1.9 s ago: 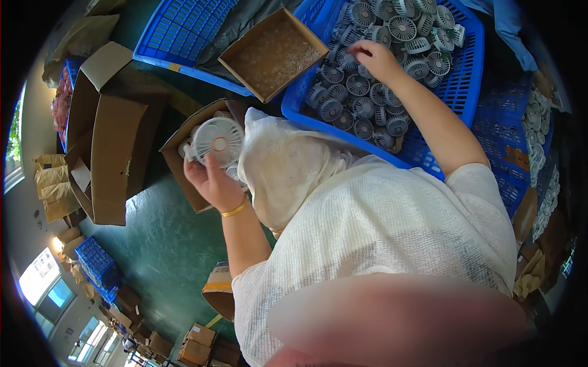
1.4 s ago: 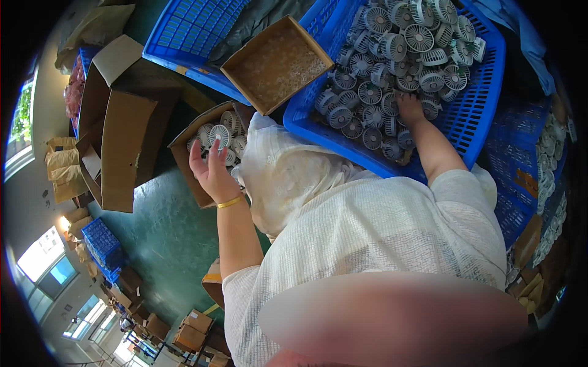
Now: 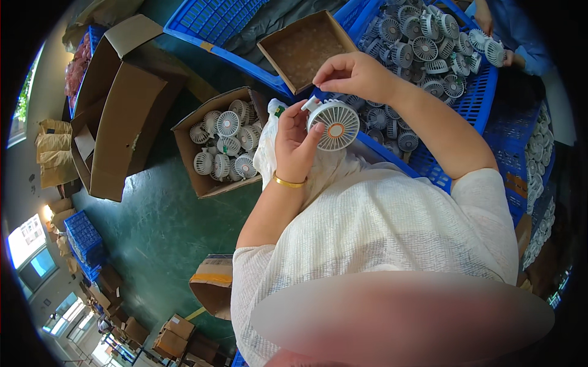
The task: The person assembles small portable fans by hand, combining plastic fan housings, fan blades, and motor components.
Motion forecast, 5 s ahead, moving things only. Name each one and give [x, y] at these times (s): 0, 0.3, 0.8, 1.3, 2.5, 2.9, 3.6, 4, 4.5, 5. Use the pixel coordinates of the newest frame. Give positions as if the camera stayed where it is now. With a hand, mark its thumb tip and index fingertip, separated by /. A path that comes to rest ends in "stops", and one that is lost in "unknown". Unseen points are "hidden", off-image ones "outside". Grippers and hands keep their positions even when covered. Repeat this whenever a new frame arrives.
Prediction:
white mini fan head: [333, 126] [337, 129] [337, 131] [338, 135] [221, 134] hidden hidden hidden hidden hidden
white mini fan head: hidden hidden hidden hidden hidden hidden [328, 131] [323, 127] [319, 117] [323, 118]
left hand: [323, 127]/[307, 103] [327, 130]/[311, 103] [330, 131]/[315, 105] [331, 135]/[317, 108] [210, 143]/[195, 139] [233, 124]/[218, 116] [336, 134]/[290, 95] [330, 133]/[280, 96] [326, 118]/[297, 99] [330, 121]/[300, 99]
right hand: [323, 88]/[317, 83] [329, 100]/[322, 96] [332, 104]/[325, 99] [334, 110]/[330, 105] [381, 87]/[379, 82] [394, 116]/[392, 99] [344, 99]/[333, 70] [315, 58]/[309, 55] [318, 58]/[314, 51] [322, 82]/[313, 77]

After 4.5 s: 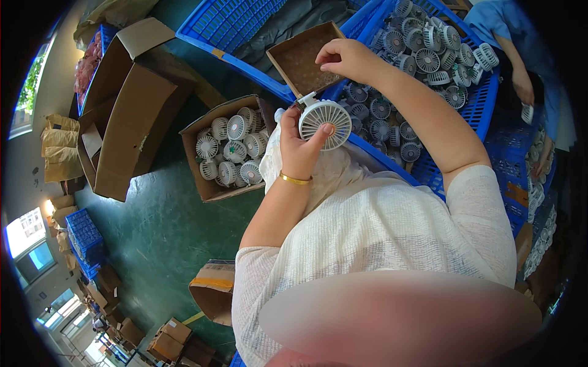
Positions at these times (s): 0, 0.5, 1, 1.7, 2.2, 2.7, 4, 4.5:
white mini fan head: [324, 125] [328, 126] [330, 127] [333, 134] [213, 145] hidden hidden hidden
left hand: [331, 126]/[304, 107] [336, 129]/[307, 107] [337, 131]/[311, 110] [339, 140]/[315, 120] [204, 152]/[198, 151] [289, 120]/[282, 102] [351, 137]/[332, 113] [353, 140]/[334, 114]
right hand: [324, 68]/[321, 61] [329, 90]/[320, 86] [328, 98]/[321, 92] [331, 107]/[323, 103] [389, 116]/[388, 115] [368, 142]/[378, 133] [358, 100]/[353, 96] [355, 110]/[350, 104]

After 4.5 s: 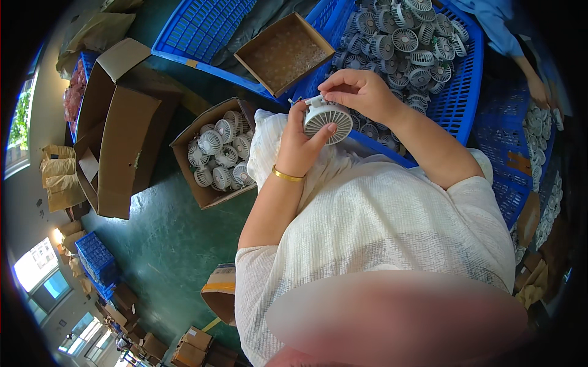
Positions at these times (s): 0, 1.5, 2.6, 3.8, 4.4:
white mini fan head: [327, 123] [218, 136] [234, 153] stops
white mini fan head: hidden hidden [296, 132] [320, 124] [320, 127]
left hand: [334, 128]/[312, 105] [213, 141]/[206, 137] [279, 117]/[278, 98] [313, 120]/[296, 107] [313, 120]/[298, 109]
right hand: [330, 98]/[324, 92] [365, 90]/[362, 85] [315, 114]/[291, 91] [311, 99]/[303, 97] [312, 103]/[304, 100]

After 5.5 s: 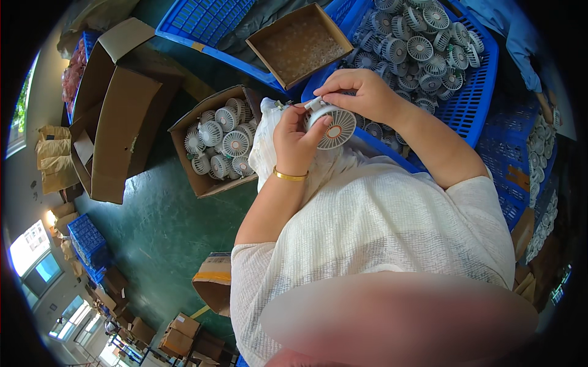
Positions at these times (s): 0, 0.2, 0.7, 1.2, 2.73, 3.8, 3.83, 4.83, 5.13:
white mini fan head: [332, 127] [331, 127] [327, 134] [212, 145] hidden hidden hidden hidden hidden
white mini fan head: hidden hidden hidden hidden [310, 116] [317, 119] [317, 119] [320, 124] [322, 123]
left hand: [329, 120]/[313, 108] [330, 121]/[314, 109] [327, 128]/[312, 119] [193, 159]/[195, 156] [318, 119]/[290, 97] [326, 122]/[296, 98] [326, 123]/[296, 98] [328, 130]/[304, 105] [329, 131]/[306, 106]
right hand: [329, 102]/[322, 96] [327, 103]/[322, 98] [322, 116]/[311, 109] [381, 120]/[379, 112] [301, 56]/[297, 52] [317, 85]/[307, 80] [317, 86]/[308, 81] [319, 98]/[311, 92] [323, 94]/[316, 90]

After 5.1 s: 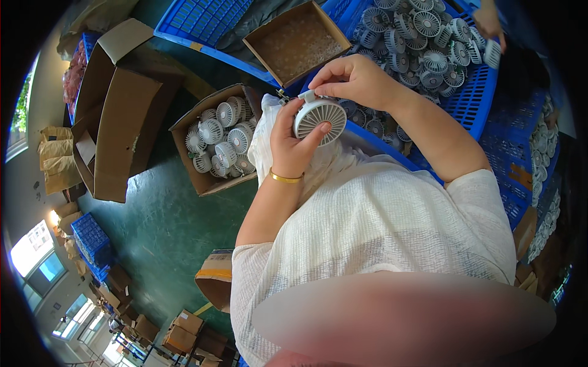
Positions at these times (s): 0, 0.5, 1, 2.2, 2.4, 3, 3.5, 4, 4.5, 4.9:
white mini fan head: [320, 121] [210, 132] hidden [227, 131] stops
white mini fan head: hidden hidden hidden [305, 107] [307, 108] [317, 115] [319, 115] [322, 118] [322, 122] [203, 136]
left hand: [327, 128]/[304, 104] [199, 138]/[194, 134] [247, 113]/[237, 99] [301, 113]/[281, 90] [304, 113]/[284, 90] [315, 122]/[293, 92] [316, 123]/[296, 92] [319, 125]/[300, 96] [316, 132]/[297, 100] [190, 145]/[191, 145]
right hand: [320, 92]/[313, 88] [377, 91]/[377, 86] [384, 110]/[385, 105] [297, 53]/[295, 49] [297, 51]/[294, 48] [318, 82]/[307, 79] [319, 84]/[309, 80] [319, 89]/[308, 84] [327, 93]/[310, 85] [371, 108]/[370, 97]

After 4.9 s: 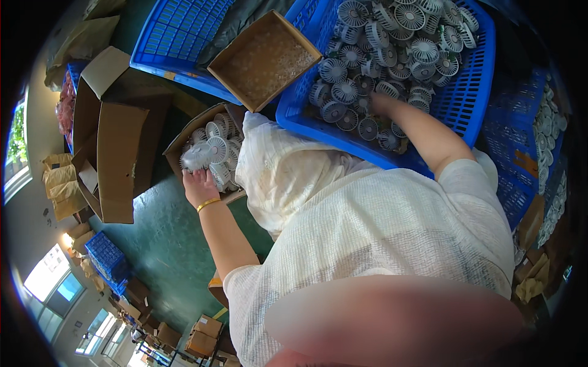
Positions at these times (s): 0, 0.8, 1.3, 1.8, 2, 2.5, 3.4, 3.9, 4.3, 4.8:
white mini fan head: [196, 157] [188, 144] stops
white mini fan head: hidden [337, 113] [282, 133] [287, 128] [290, 129] [293, 133] [296, 138] [298, 140] [303, 145] [306, 148]
left hand: [184, 168]/[187, 166] [347, 143]/[314, 103] [279, 140]/[254, 117] [289, 134]/[263, 111] [294, 134]/[267, 111] [296, 138]/[268, 112] [301, 144]/[275, 115] [306, 146]/[281, 118] [308, 151]/[288, 120] [310, 156]/[289, 127]
right hand: [365, 105]/[364, 94] [334, 133]/[339, 92] [273, 58]/[262, 56] [268, 57]/[264, 52] [267, 57]/[265, 51] [283, 103]/[273, 99] [288, 111]/[280, 105] [292, 113]/[285, 108] [292, 123]/[285, 117] [300, 126]/[290, 118]

